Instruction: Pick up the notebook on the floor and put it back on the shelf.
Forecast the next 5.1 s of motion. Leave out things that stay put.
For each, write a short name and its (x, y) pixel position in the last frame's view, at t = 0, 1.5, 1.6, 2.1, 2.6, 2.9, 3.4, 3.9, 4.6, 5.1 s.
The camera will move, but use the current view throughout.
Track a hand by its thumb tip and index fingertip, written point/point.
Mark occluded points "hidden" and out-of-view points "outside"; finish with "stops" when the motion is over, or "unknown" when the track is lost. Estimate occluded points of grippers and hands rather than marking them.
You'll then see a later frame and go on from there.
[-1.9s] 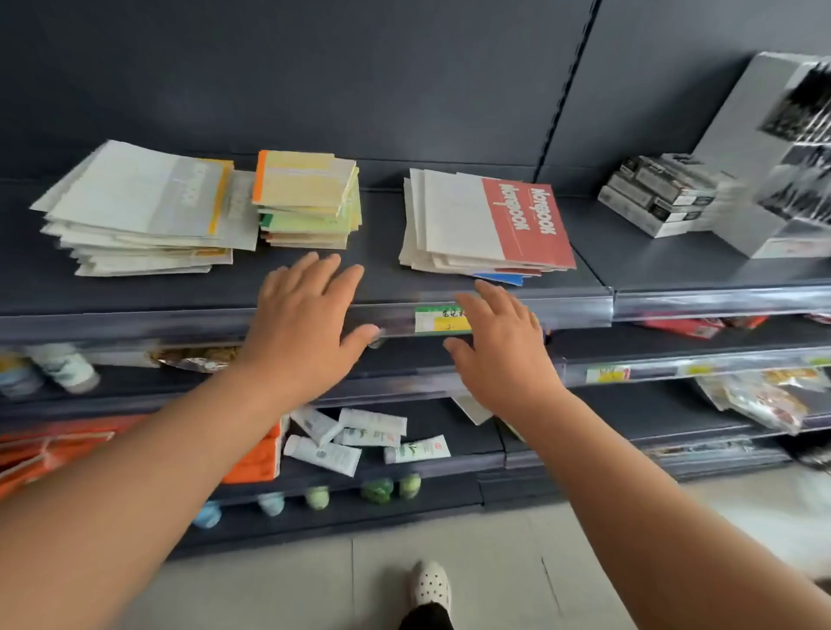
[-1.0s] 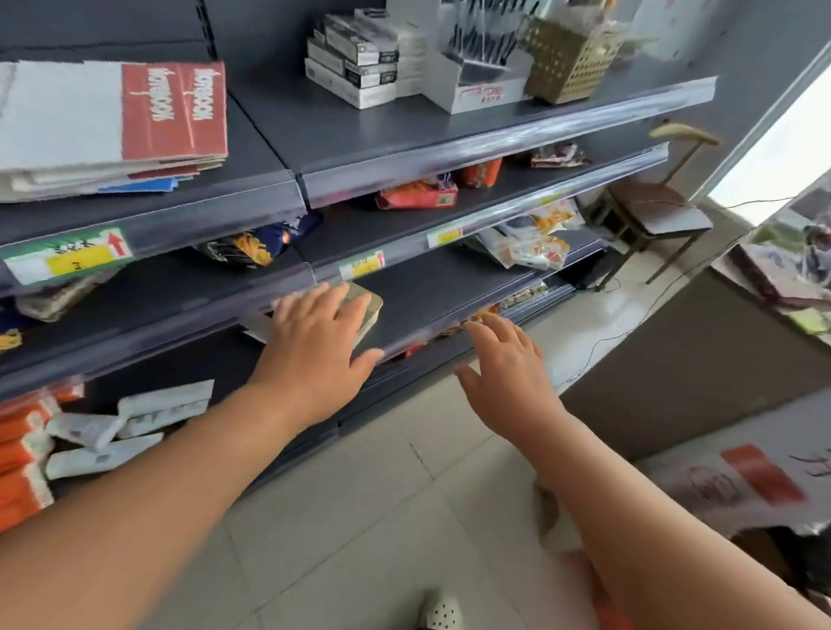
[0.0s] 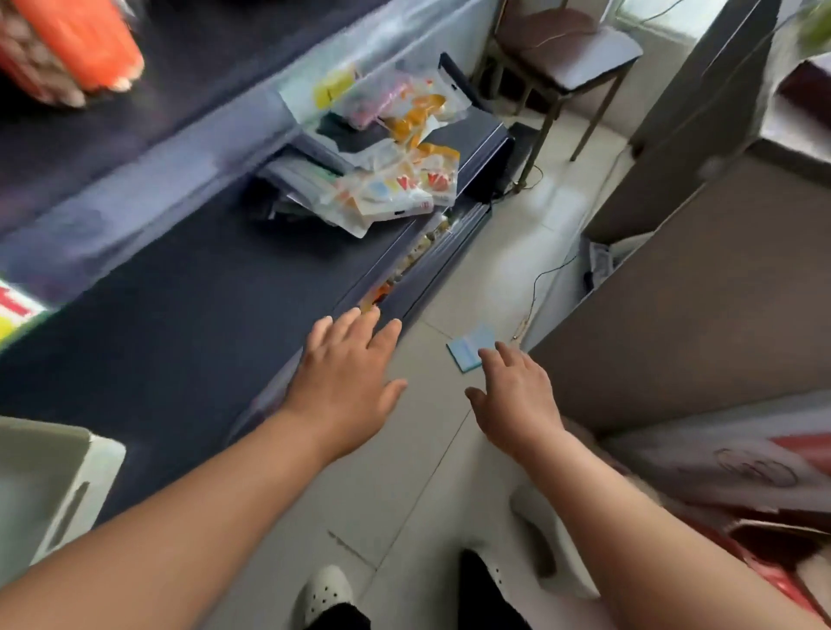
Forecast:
blue Gambit notebook: (470, 348) (470, 348) (435, 399) (433, 445) (433, 448) (444, 401) (468, 353) (530, 241) hidden hidden
left hand: (408, 370)/(395, 307) (405, 391)/(400, 368) (406, 391)/(400, 367) (426, 393)/(421, 371) (412, 404)/(405, 385) (429, 396)/(421, 376) (440, 359)/(438, 341) (454, 269)/(436, 222) unknown
right hand: (468, 386)/(481, 345) (443, 407)/(444, 374) (444, 410)/(451, 380) (434, 427)/(447, 411) (452, 439)/(449, 436) (453, 402)/(454, 398) (487, 356)/(485, 350) (565, 233)/(551, 209) unknown

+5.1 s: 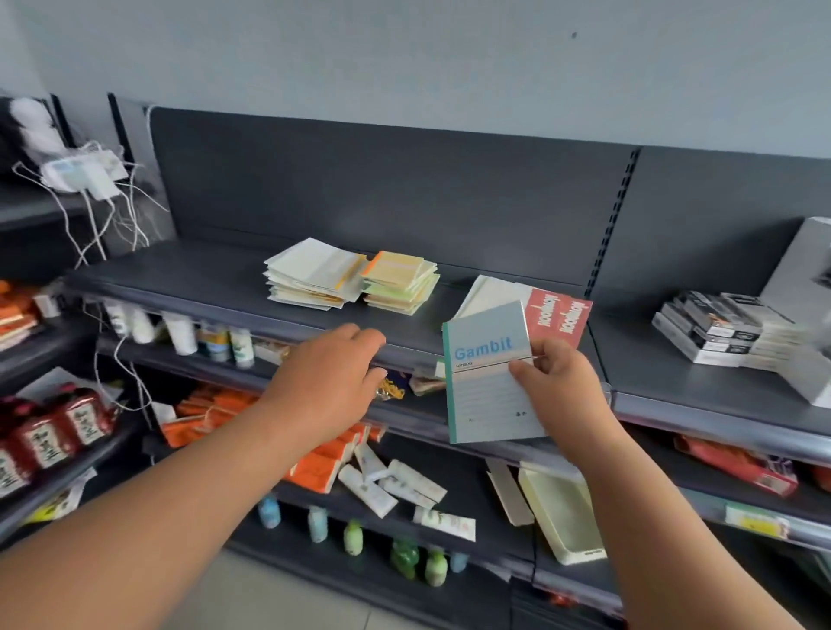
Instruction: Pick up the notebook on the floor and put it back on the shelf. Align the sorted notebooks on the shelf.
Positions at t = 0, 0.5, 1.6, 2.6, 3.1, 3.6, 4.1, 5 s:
blue Gambit notebook: (491, 374) (429, 283) (416, 275) stops
stack of grey notebooks: (316, 265) (316, 265) (315, 262) (315, 262) (286, 232) (238, 217) (225, 222) (219, 222)
left hand: (387, 360)/(384, 336) (352, 281)/(349, 268) (307, 237)/(305, 230) (304, 252)/(305, 256) (271, 235)/(278, 233) (211, 231)/(215, 212) (207, 234)/(216, 217) (209, 213)/(214, 188)
right hand: (514, 355)/(512, 354) (446, 270)/(445, 272) (334, 244)/(346, 236) (317, 274)/(332, 272) (303, 229)/(329, 219) (242, 235)/(266, 230) (228, 230)/(250, 219) (230, 223)/(242, 212)

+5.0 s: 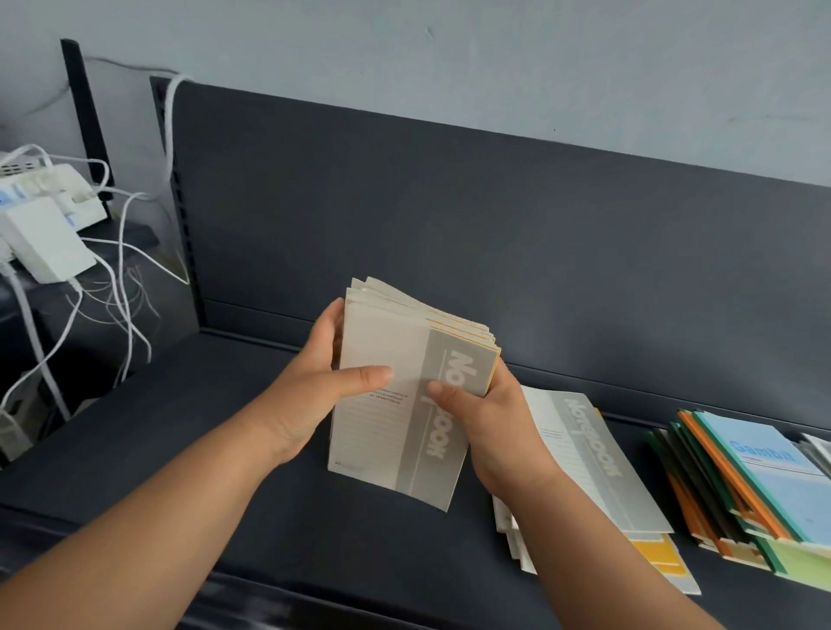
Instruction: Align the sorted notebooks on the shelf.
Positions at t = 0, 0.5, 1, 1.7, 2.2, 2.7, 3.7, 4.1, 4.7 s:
stack of grey notebooks: (410, 395) (419, 390) (414, 378) (412, 377) (393, 413) (390, 428) (381, 424) stops
stack of grey notebooks: (599, 485) (599, 485) (599, 485) (599, 485) (599, 485) (599, 485) (564, 481) stops
single grey notebook: (595, 460) (595, 460) (595, 460) (595, 460) (595, 460) (595, 460) (559, 454) stops
left hand: (396, 380)/(372, 296) (392, 374)/(338, 288) (393, 384)/(364, 296) (356, 381)/(362, 310) (354, 369)/(347, 340) (365, 379)/(362, 359) (565, 448)/(538, 398) (571, 473)/(535, 409) (549, 476)/(534, 461)
right hand: (427, 391)/(436, 351) (442, 383)/(453, 346) (430, 387)/(443, 345) (443, 394)/(460, 359) (424, 395)/(439, 384) (417, 414)/(434, 408) (600, 454)/(610, 427) (608, 477)/(612, 452) (607, 495)/(619, 455)

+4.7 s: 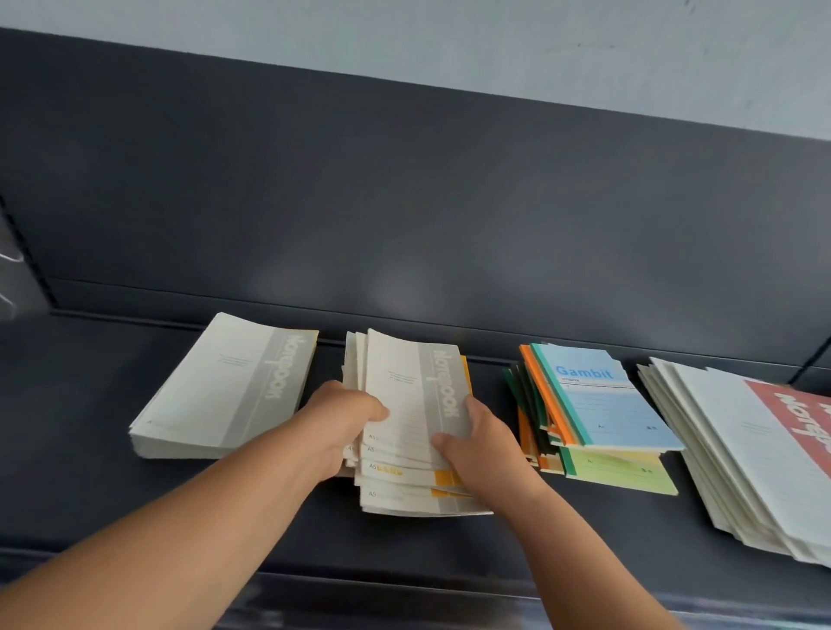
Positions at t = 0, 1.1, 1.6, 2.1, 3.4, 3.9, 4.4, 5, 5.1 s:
stack of grey notebooks: (415, 421) (431, 348) (426, 370) (428, 372) (407, 365) (277, 348) (242, 361) stops
single grey notebook: (415, 400) (434, 360) (423, 388) (425, 386) (410, 363) (280, 339) (245, 351) (251, 360) (250, 358)
left hand: (382, 416)/(372, 404) (381, 370)/(382, 298) (381, 365)/(370, 271) (389, 360)/(396, 277) (368, 345)/(353, 317) (235, 310)/(234, 315) (194, 323)/(193, 322) (206, 332)/(221, 353) (210, 330)/(228, 354)
right hand: (437, 427)/(461, 391) (447, 370)/(474, 331) (450, 366)/(462, 318) (445, 372)/(466, 326) (440, 368)/(455, 341) (323, 344)/(317, 338) (281, 356)/(278, 347) (283, 359)/(294, 366) (283, 358)/(273, 361)

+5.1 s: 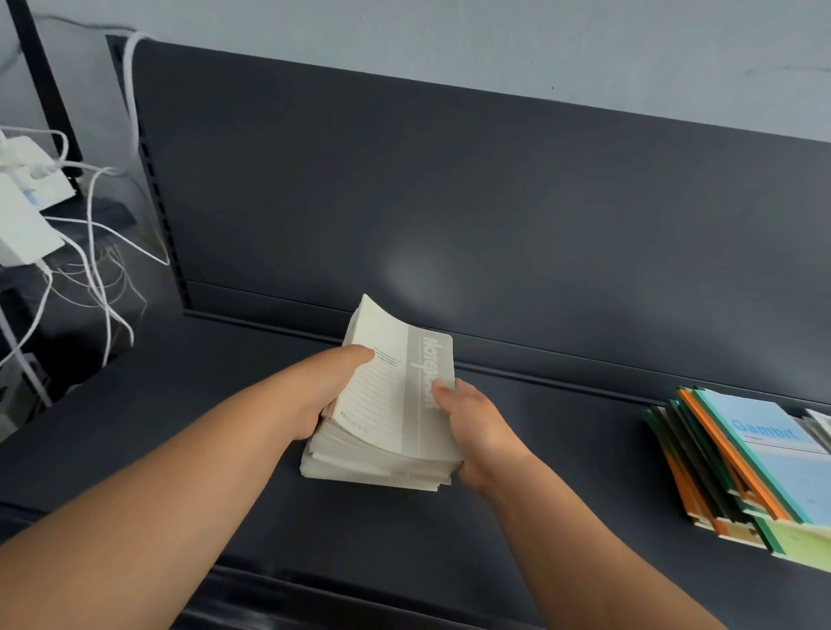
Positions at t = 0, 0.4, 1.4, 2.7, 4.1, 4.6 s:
stack of grey notebooks: (393, 390) (420, 383) (423, 393) (446, 421) stops
single grey notebook: (396, 381) (421, 374) (422, 376) (432, 379) (529, 326) (487, 300)
left hand: (373, 354)/(383, 378) (402, 348)/(410, 371) (389, 458)/(381, 390) (397, 412)/(380, 357) (407, 308)/(395, 255) (406, 278)/(402, 302)
right hand: (435, 385)/(419, 386) (449, 376)/(441, 378) (430, 474)/(462, 403) (446, 445)/(461, 402) (597, 345)/(571, 344) (540, 327)/(596, 279)

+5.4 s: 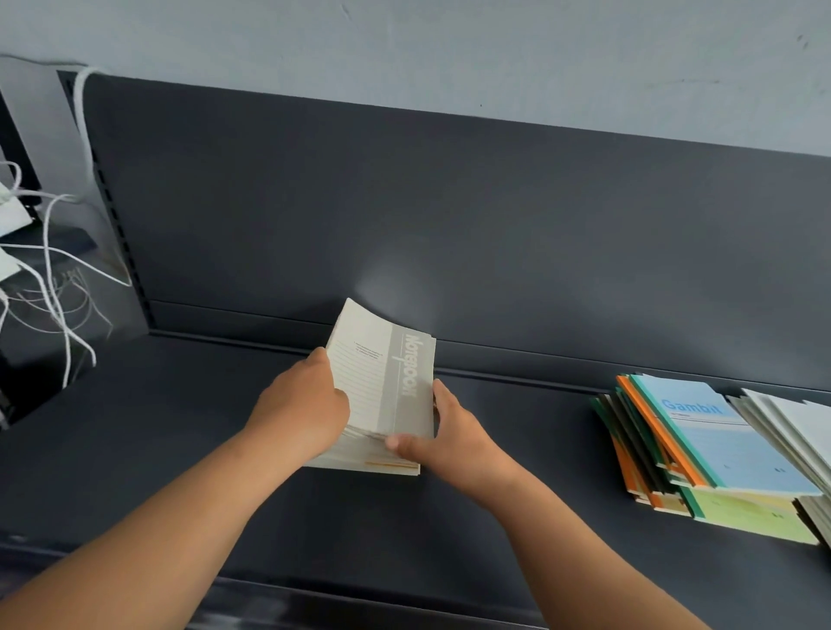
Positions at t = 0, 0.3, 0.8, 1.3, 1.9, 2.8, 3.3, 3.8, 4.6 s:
blue Gambit notebook: (721, 433) (721, 433) (721, 433) (721, 433) (721, 433) (721, 433) (714, 434) (663, 427) (635, 400)
stack of small yellow and green notebooks: (693, 465) (693, 465) (693, 465) (693, 465) (693, 465) (693, 465) (684, 471) (636, 458) (602, 388)
left hand: (322, 385)/(333, 373) (347, 377)/(340, 356) (339, 398)/(353, 364) (345, 387)/(327, 343) (428, 409)/(406, 342) (588, 504)/(559, 411) (697, 426)/(620, 420) (692, 427)/(677, 435) (658, 425)/(655, 371)
right hand: (381, 440)/(405, 388) (379, 440)/(408, 390) (380, 448)/(412, 392) (397, 469)/(435, 382) (454, 472)/(467, 395) (660, 537)/(653, 458) (823, 455)/(823, 472) (735, 430)/(714, 428) (712, 421)/(666, 368)

